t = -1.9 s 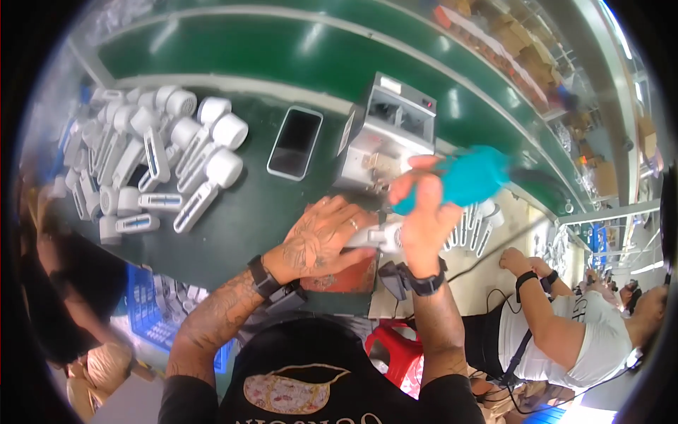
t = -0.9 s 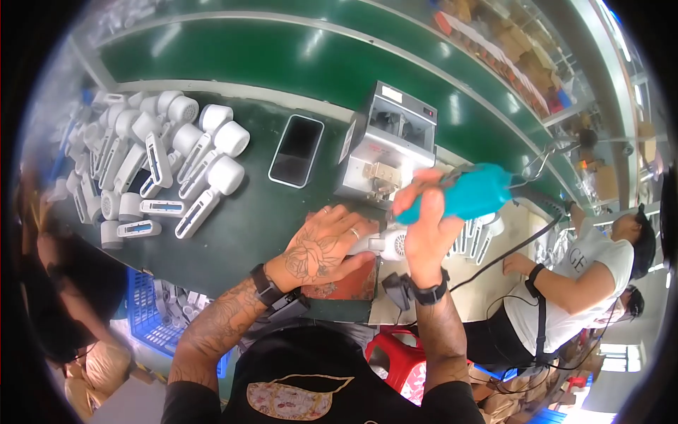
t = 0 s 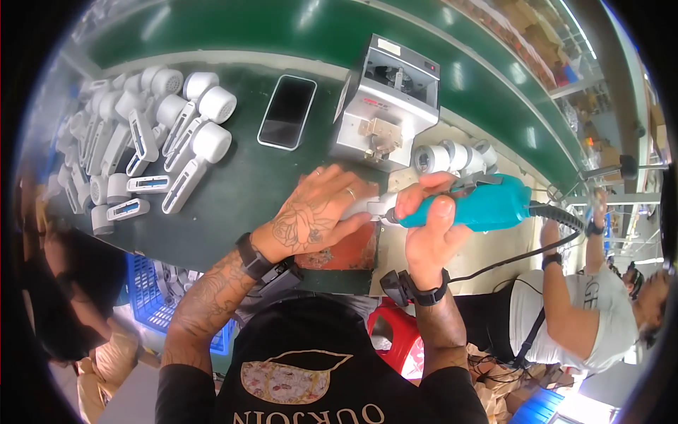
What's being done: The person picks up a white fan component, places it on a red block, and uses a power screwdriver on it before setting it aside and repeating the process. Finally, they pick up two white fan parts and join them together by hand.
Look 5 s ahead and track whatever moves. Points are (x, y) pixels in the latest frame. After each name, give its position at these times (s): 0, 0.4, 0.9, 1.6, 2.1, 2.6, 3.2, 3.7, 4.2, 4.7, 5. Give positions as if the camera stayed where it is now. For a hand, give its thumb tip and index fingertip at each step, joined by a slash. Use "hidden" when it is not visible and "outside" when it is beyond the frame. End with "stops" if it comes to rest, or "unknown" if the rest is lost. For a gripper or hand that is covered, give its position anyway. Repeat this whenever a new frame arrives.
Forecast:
teal power screwdriver: (475, 206) (463, 199) (506, 274) (462, 296) (465, 315) (525, 318) (490, 292) (480, 282) (436, 217) stops
white handheld fan: (373, 207) (372, 207) (372, 254) (54, 140) hidden hidden hidden hidden hidden hidden hidden
white handheld fan: (432, 167) (432, 167) (432, 167) (432, 167) (432, 167) (447, 183) (424, 169) (362, 218) (355, 220) (374, 230) (340, 229)
white fan handle cover: hidden hidden hidden hidden hidden hidden hidden (356, 256) (362, 258) (387, 267) (366, 266)
left hand: (363, 218)/(372, 194) (363, 217)/(375, 191) (346, 253)/(362, 237) (55, 141)/(51, 140) (111, 70)/(100, 48) (442, 207)/(450, 178) (421, 194)/(439, 174) (364, 236)/(359, 203) (358, 238)/(343, 209) (364, 245)/(370, 230) (325, 238)/(348, 230)
right hand: (442, 202)/(425, 180) (426, 202)/(414, 191) (520, 256)/(490, 229) (463, 269)/(439, 237) (458, 304)/(442, 245) (452, 318)/(433, 263) (448, 280)/(441, 239) (450, 264)/(457, 231) (377, 271)/(411, 239) (364, 268)/(388, 235) (360, 272)/(376, 239)

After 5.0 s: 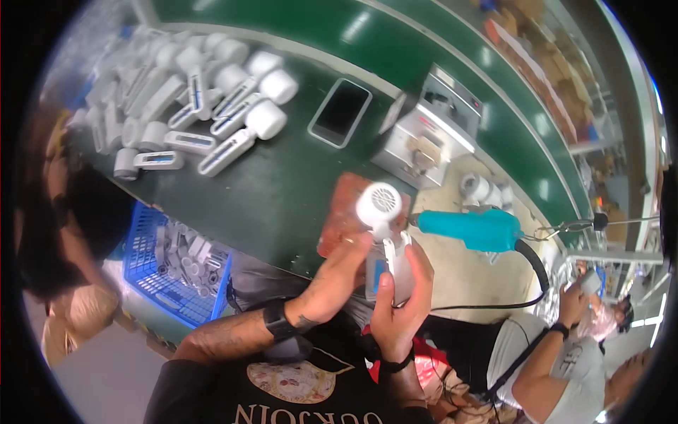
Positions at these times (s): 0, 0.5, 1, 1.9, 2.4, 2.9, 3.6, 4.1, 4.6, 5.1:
white handheld fan: (379, 233) (377, 235) (382, 247) (380, 252) (375, 253) (351, 228) (372, 225) (374, 229) (353, 221) (352, 213)
white fan handle cover: (398, 270) (434, 239) (425, 241) (430, 250) (417, 248) (386, 274) (390, 264) (382, 255) (367, 253) (364, 244)
left hand: (364, 239)/(383, 238) (367, 239)/(378, 252) (370, 260)/(371, 260) (369, 276)/(372, 264) (371, 274)/(368, 265) (348, 239)/(357, 218) (357, 224)/(382, 221) (357, 232)/(388, 231) (360, 226)/(369, 215) (359, 218)/(370, 207)
right hand: (391, 276)/(413, 247) (428, 256)/(447, 226) (401, 246)/(415, 222) (407, 252)/(412, 219) (384, 251)/(406, 223) (366, 275)/(385, 245) (379, 267)/(406, 244) (371, 258)/(396, 236) (364, 271)/(394, 245) (365, 266)/(356, 266)

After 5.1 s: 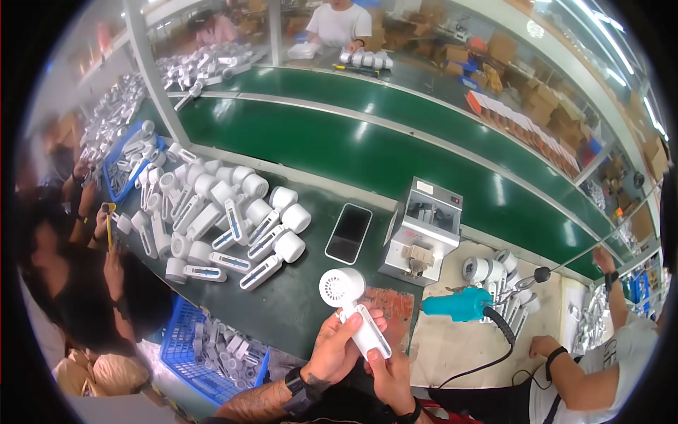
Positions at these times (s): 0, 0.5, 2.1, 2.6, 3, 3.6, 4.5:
teal power screwdriver: (460, 305) (460, 305) (460, 305) (460, 305) (460, 305) (460, 305) (485, 336)
white handheld fan: (354, 312) (352, 311) (343, 306) (344, 306) (345, 303) (337, 303) (406, 311)
white fan handle cover: (368, 334) (363, 334) (353, 331) (355, 331) (356, 328) (344, 331) hidden
left hand: (357, 315)/(368, 305) (352, 314)/(366, 305) (342, 308)/(357, 300) (344, 306)/(358, 299) (343, 304)/(358, 299) (345, 309)/(354, 300) (398, 325)/(404, 304)
right hand: (372, 351)/(367, 352) (368, 350)/(366, 357) (360, 347)/(354, 346) (356, 346)/(354, 345) (353, 344)/(354, 343) (412, 343)/(425, 329) (477, 340)/(475, 314)

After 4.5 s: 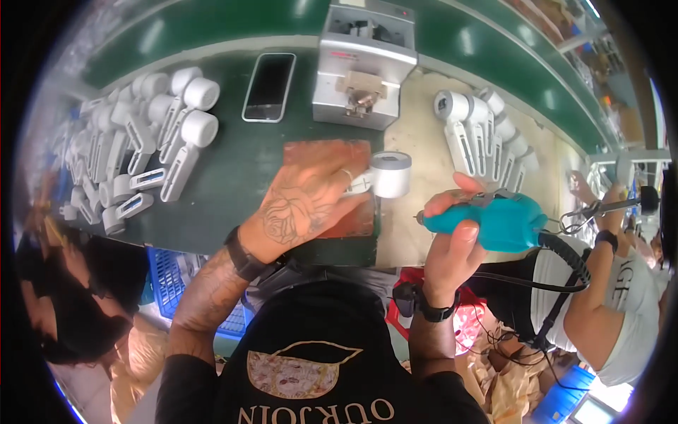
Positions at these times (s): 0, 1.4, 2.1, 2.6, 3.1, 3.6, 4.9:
teal power screwdriver: (489, 222) (472, 83) (442, 116) (426, 122) (430, 40) (449, 162) (439, 270)
white handheld fan: (367, 181) (381, 191) (376, 185) (373, 185) (372, 184) (371, 181) (135, 135)
left hand: (358, 203)/(361, 171) (372, 203)/(374, 172) (366, 199)/(371, 163) (366, 199)/(369, 162) (365, 201)/(370, 166) (362, 191)/(371, 160) (137, 154)/(130, 140)
right hand: (476, 226)/(467, 182) (465, 75)/(422, 66) (431, 110)/(408, 103) (415, 126)/(400, 128) (407, 49)/(392, 59) (452, 160)/(423, 133) (544, 273)/(498, 230)

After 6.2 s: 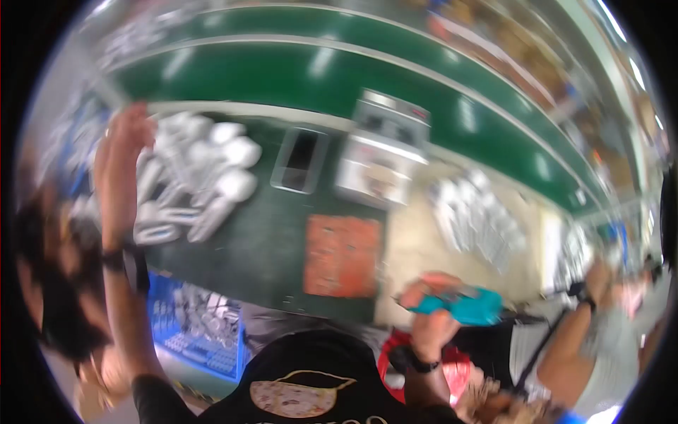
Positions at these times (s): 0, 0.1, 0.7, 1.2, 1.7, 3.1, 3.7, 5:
teal power screwdriver: (462, 306) (464, 319) (475, 323) (465, 274) (464, 251) (455, 243) (475, 177) (451, 225)
white handheld fan: (445, 212) (445, 212) (447, 224) (380, 247) (377, 255) (372, 253) (390, 250) (385, 255)
left hand: (129, 125)/(147, 107) (332, 210)/(331, 189) (445, 243)/(452, 229) (368, 255)/(384, 229) (373, 264)/(380, 243) (370, 260)/(372, 240) (382, 258)/(387, 238) (384, 267)/(388, 240)
right hand: (450, 309)/(440, 291) (444, 335)/(431, 291) (455, 333)/(448, 297) (450, 279)/(436, 247) (454, 261)/(425, 226) (429, 247)/(408, 205) (448, 167)/(430, 160) (421, 227)/(417, 224)

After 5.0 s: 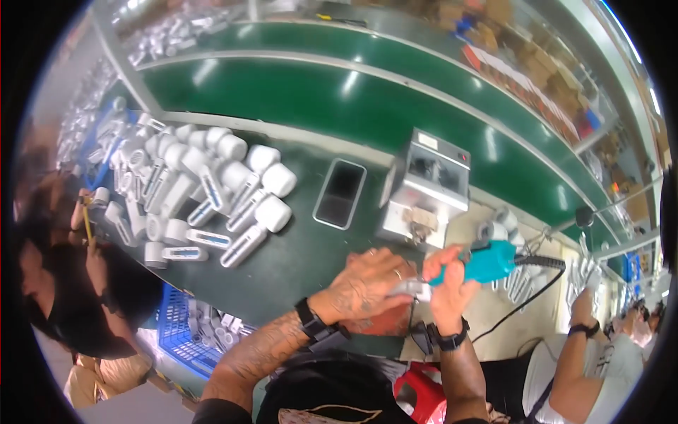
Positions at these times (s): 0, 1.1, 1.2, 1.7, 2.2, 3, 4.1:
teal power screwdriver: (479, 264) (500, 269) (494, 272) (484, 277) (525, 343) (499, 353) (496, 360)
white handheld fan: (409, 288) (412, 278) (413, 278) (409, 277) (380, 313) (129, 154) hidden
white handheld fan: (492, 235) (492, 235) (492, 235) (492, 235) (492, 235) hidden (482, 274)
left hand: (407, 301)/(413, 274) (400, 284)/(408, 265) (400, 286)/(408, 265) (399, 286)/(409, 264) (369, 316)/(374, 293) (130, 164)/(126, 153) (468, 276)/(459, 263)
right hand: (451, 267)/(444, 261) (478, 263)/(460, 245) (474, 271)/(456, 251) (455, 280)/(443, 266) (545, 342)/(517, 317) (504, 355)/(480, 332) (484, 376)/(471, 336)

